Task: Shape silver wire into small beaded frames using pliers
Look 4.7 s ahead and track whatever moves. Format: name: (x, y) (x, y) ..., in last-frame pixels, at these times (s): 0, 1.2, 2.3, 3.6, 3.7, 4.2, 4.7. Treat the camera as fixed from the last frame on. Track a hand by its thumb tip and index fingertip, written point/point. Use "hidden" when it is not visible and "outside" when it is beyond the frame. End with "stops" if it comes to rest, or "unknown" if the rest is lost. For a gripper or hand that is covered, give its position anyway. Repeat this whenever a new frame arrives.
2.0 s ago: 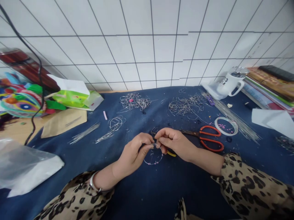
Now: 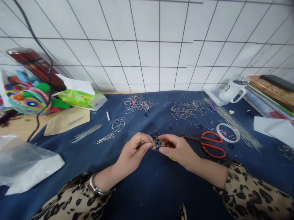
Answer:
beaded silver wire frame: (157, 144) (157, 146) (157, 146) (158, 152) (157, 151) (157, 149) (155, 146)
left hand: (150, 144)/(151, 146) (153, 141)/(152, 143) (153, 141)/(151, 145) (153, 141)/(151, 144) (153, 141)/(151, 143) (151, 139)/(149, 141) (148, 138)/(146, 139)
right hand: (160, 150)/(158, 139) (161, 148)/(163, 148) (160, 146)/(162, 148) (163, 140)/(161, 144) stops

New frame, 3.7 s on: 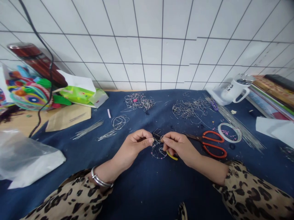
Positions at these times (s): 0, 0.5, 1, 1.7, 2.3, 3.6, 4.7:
beaded silver wire frame: (158, 150) (158, 147) (157, 144) (155, 143) (159, 143) stops
left hand: (154, 139)/(152, 141) (153, 137)/(150, 139) (150, 136)/(148, 137) (151, 139)/(149, 140) (154, 143)/(153, 144) (155, 153)/(161, 153) (150, 138)/(151, 139)

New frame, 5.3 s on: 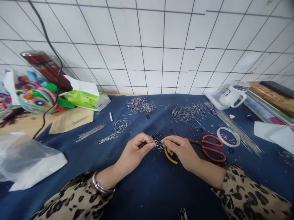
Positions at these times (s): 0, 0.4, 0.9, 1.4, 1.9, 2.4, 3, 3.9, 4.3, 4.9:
beaded silver wire frame: (158, 145) (159, 149) (159, 153) (159, 154) (159, 153) (159, 153) (159, 155) (159, 157) stops
left hand: (154, 144)/(152, 145) (155, 145)/(153, 147) (156, 147)/(154, 148) (156, 148)/(154, 149) (156, 148)/(154, 149) (157, 147)/(158, 142) (157, 146)/(160, 148) (158, 147)/(159, 151) (157, 147)/(158, 151) (157, 148)/(161, 152)
right hand: (166, 142)/(161, 142) (164, 143)/(160, 145) (162, 145)/(159, 145) (163, 144)/(160, 144) (164, 143)/(161, 140) (165, 141)/(163, 139) (166, 140)/(164, 138) (164, 141)/(161, 138) (166, 140)/(162, 140) (164, 144)/(163, 147)

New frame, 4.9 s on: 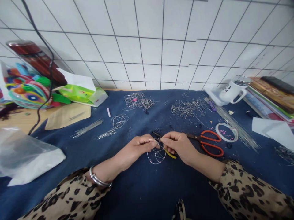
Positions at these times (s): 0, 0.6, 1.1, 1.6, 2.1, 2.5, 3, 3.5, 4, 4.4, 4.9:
beaded silver wire frame: (156, 153) (154, 152) (154, 152) (153, 151) (151, 145) (152, 146) (151, 144) (152, 141) stops
yellow-handled pliers: (167, 152) (167, 152) (167, 152) (167, 152) (162, 137) (169, 131) (170, 131) (170, 134) (168, 135) stops
left hand: (156, 143)/(160, 147) (156, 143)/(159, 150) (157, 145)/(161, 148) (157, 143)/(159, 147) (153, 137)/(155, 141) (153, 139)/(157, 141) (151, 138)/(156, 137) stops
right hand: (163, 139)/(162, 143) (163, 139)/(163, 143) (163, 139)/(163, 143) (167, 133)/(164, 135) (167, 149)/(163, 137) (166, 140)/(167, 131) (172, 138)/(170, 133) (173, 141)/(171, 136) (171, 142)/(169, 135) stops

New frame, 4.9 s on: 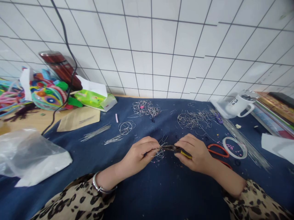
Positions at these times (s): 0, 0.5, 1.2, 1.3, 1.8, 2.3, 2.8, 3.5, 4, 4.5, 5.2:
beaded silver wire frame: (159, 152) (159, 153) (158, 155) (158, 155) (158, 155) (159, 157) (157, 153) (157, 154) (156, 156) (156, 156) (157, 158)

